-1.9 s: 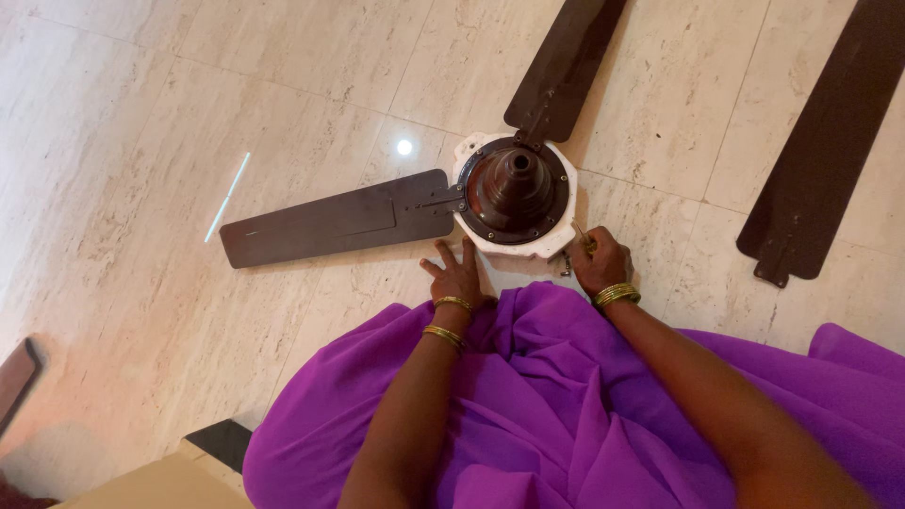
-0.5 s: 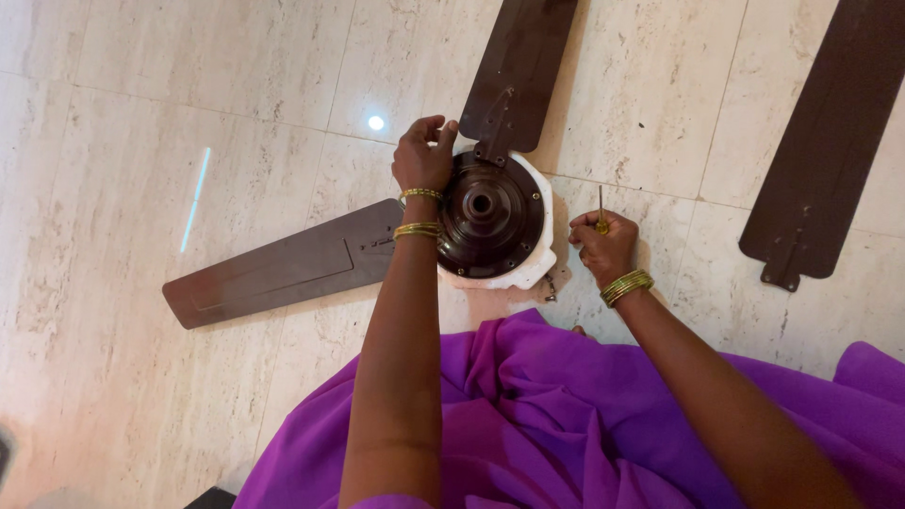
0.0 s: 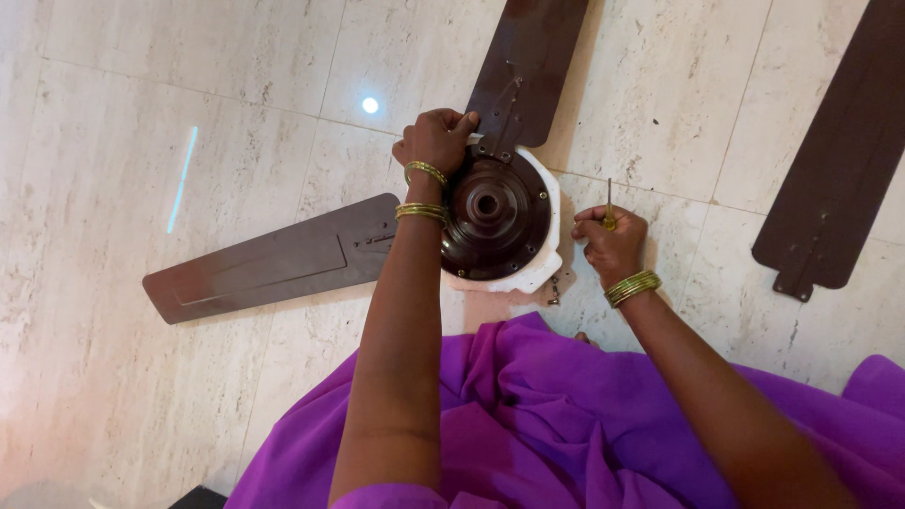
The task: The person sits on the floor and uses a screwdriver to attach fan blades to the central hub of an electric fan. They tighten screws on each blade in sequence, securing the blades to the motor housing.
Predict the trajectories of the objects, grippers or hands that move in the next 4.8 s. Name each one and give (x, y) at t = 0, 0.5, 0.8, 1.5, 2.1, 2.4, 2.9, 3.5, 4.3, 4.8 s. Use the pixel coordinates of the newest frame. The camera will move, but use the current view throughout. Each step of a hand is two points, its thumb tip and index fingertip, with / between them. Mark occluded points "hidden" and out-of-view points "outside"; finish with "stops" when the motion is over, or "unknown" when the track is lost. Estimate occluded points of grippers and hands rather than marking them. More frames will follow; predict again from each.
yellow-handled screwdriver: (609, 216) (611, 171) (547, 143) (528, 129) (522, 134) (515, 141) (541, 130) (525, 139) (512, 151) (515, 146)
brown fan blade: (527, 68) (523, 56) (516, 64) (504, 71) (504, 75) (505, 75) (504, 78) (502, 78) (510, 36) (509, 34)
right hand: (580, 224)/(578, 218) (574, 170)/(577, 163) (516, 156)/(516, 151) (510, 149)/(509, 146) (507, 147)/(509, 142) (512, 154)/(506, 148) (525, 144)/(524, 136) (513, 150)/(511, 140) (511, 155)/(510, 153) (503, 160)/(515, 152)

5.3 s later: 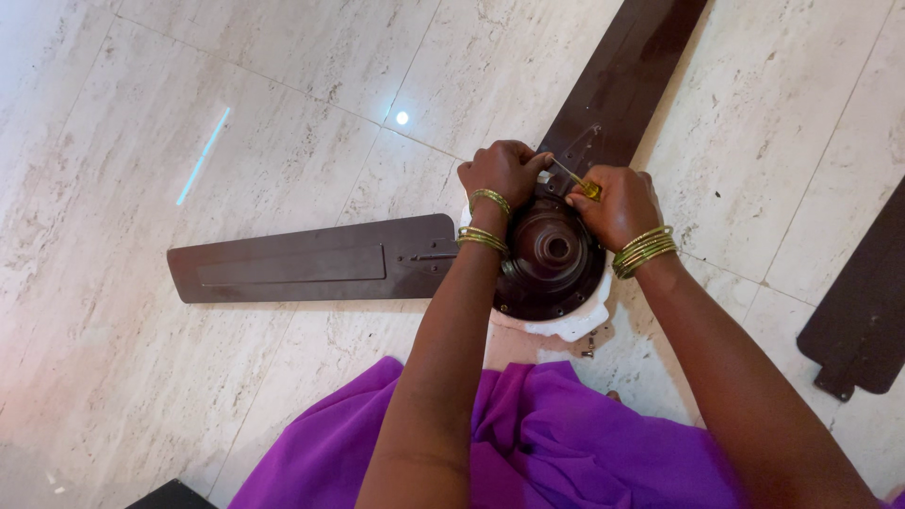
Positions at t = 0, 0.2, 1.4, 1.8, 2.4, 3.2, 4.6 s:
yellow-handled screwdriver: (583, 184) (584, 184) (584, 184) (581, 186) (581, 192) hidden (588, 379)
brown fan blade: (624, 85) (627, 82) (625, 77) (625, 76) (619, 99) (614, 113) (632, 78)
right hand: (568, 200)/(583, 196) (567, 197)/(582, 195) (567, 197)/(580, 198) (565, 195)/(587, 200) (562, 197)/(584, 197) (603, 372)/(594, 331) (597, 376)/(578, 347)

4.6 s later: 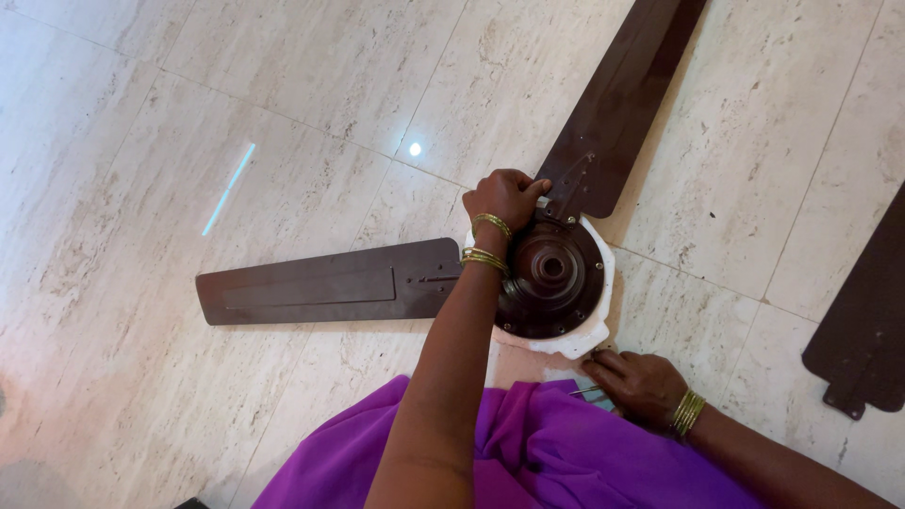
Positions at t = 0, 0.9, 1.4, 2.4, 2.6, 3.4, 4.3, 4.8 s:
yellow-handled screwdriver: (597, 394) (594, 389) (594, 388) (626, 220) (583, 197) (548, 202) stops
brown fan blade: (621, 99) (617, 108) (615, 110) (615, 128) stops
small metal screw: hidden (594, 356) (594, 354) (603, 221) (571, 213) hidden hidden hidden
right hand: (607, 391)/(586, 361) (607, 393)/(592, 365) (606, 386)/(596, 367) (606, 227)/(609, 218) (572, 210)/(574, 201) (558, 209)/(561, 205) stops

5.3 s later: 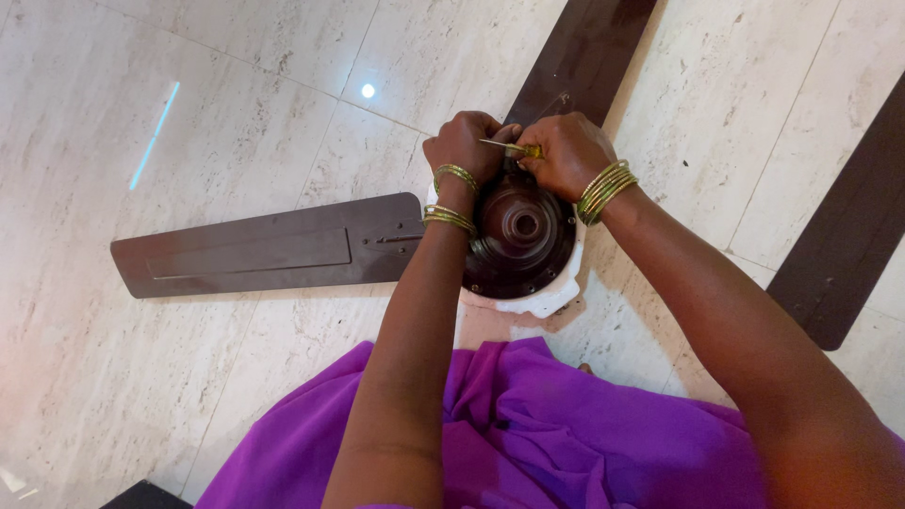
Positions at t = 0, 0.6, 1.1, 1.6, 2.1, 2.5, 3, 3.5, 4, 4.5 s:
yellow-handled screwdriver: (519, 147) (522, 147) (569, 146) (539, 152) (530, 148) (520, 146) (519, 145) (530, 142) (521, 144) (644, 191)
brown fan blade: (587, 65) (585, 66) (585, 57) (584, 67) (585, 69) (586, 68) (582, 64) (583, 67) (583, 64) (589, 33)
right hand: (520, 161)/(520, 154) (518, 162)/(521, 153) (550, 163)/(555, 139) (523, 157)/(524, 146) (519, 156)/(518, 148) (518, 158)/(524, 148) (514, 158)/(533, 152) (516, 152)/(518, 147) (514, 151)/(523, 151) (618, 190)/(643, 171)

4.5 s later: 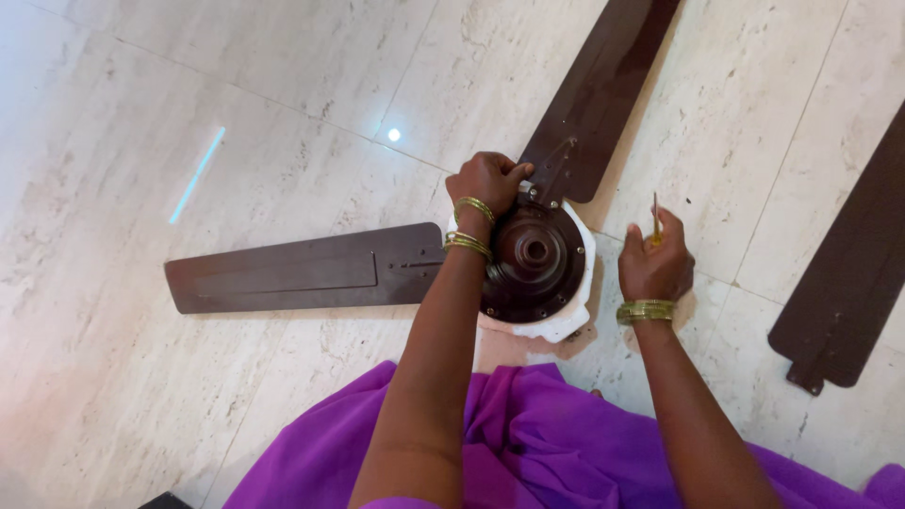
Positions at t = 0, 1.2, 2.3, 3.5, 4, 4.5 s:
yellow-handled screwdriver: (656, 232) (627, 252) (539, 199) (549, 196) (658, 234) (666, 224)
brown fan blade: (601, 91) (604, 85) (606, 85) (606, 85) (605, 90) (591, 118)
right hand: (631, 230)/(654, 213) (621, 255)/(624, 249) (533, 208)/(536, 198) (533, 209)/(545, 191) (662, 248)/(668, 218) (664, 224)/(692, 205)

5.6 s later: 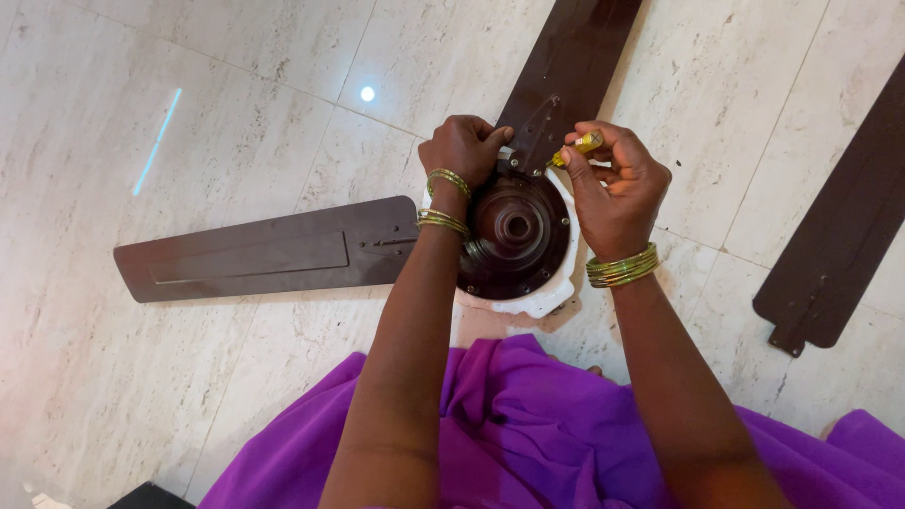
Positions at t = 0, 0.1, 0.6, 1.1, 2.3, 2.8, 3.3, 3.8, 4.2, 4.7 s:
yellow-handled screwdriver: (574, 148) (572, 149) (571, 151) (561, 161) (560, 158) (557, 159) (555, 160) (557, 165) (562, 165) (566, 159)
right hand: (565, 148)/(578, 125) (563, 147)/(576, 125) (563, 149)/(573, 127) (576, 157)/(564, 115) (569, 153)/(571, 111) (562, 152)/(566, 120) (557, 160)/(562, 121) (570, 159)/(573, 123) (575, 163)/(579, 127) (584, 151)/(587, 108)

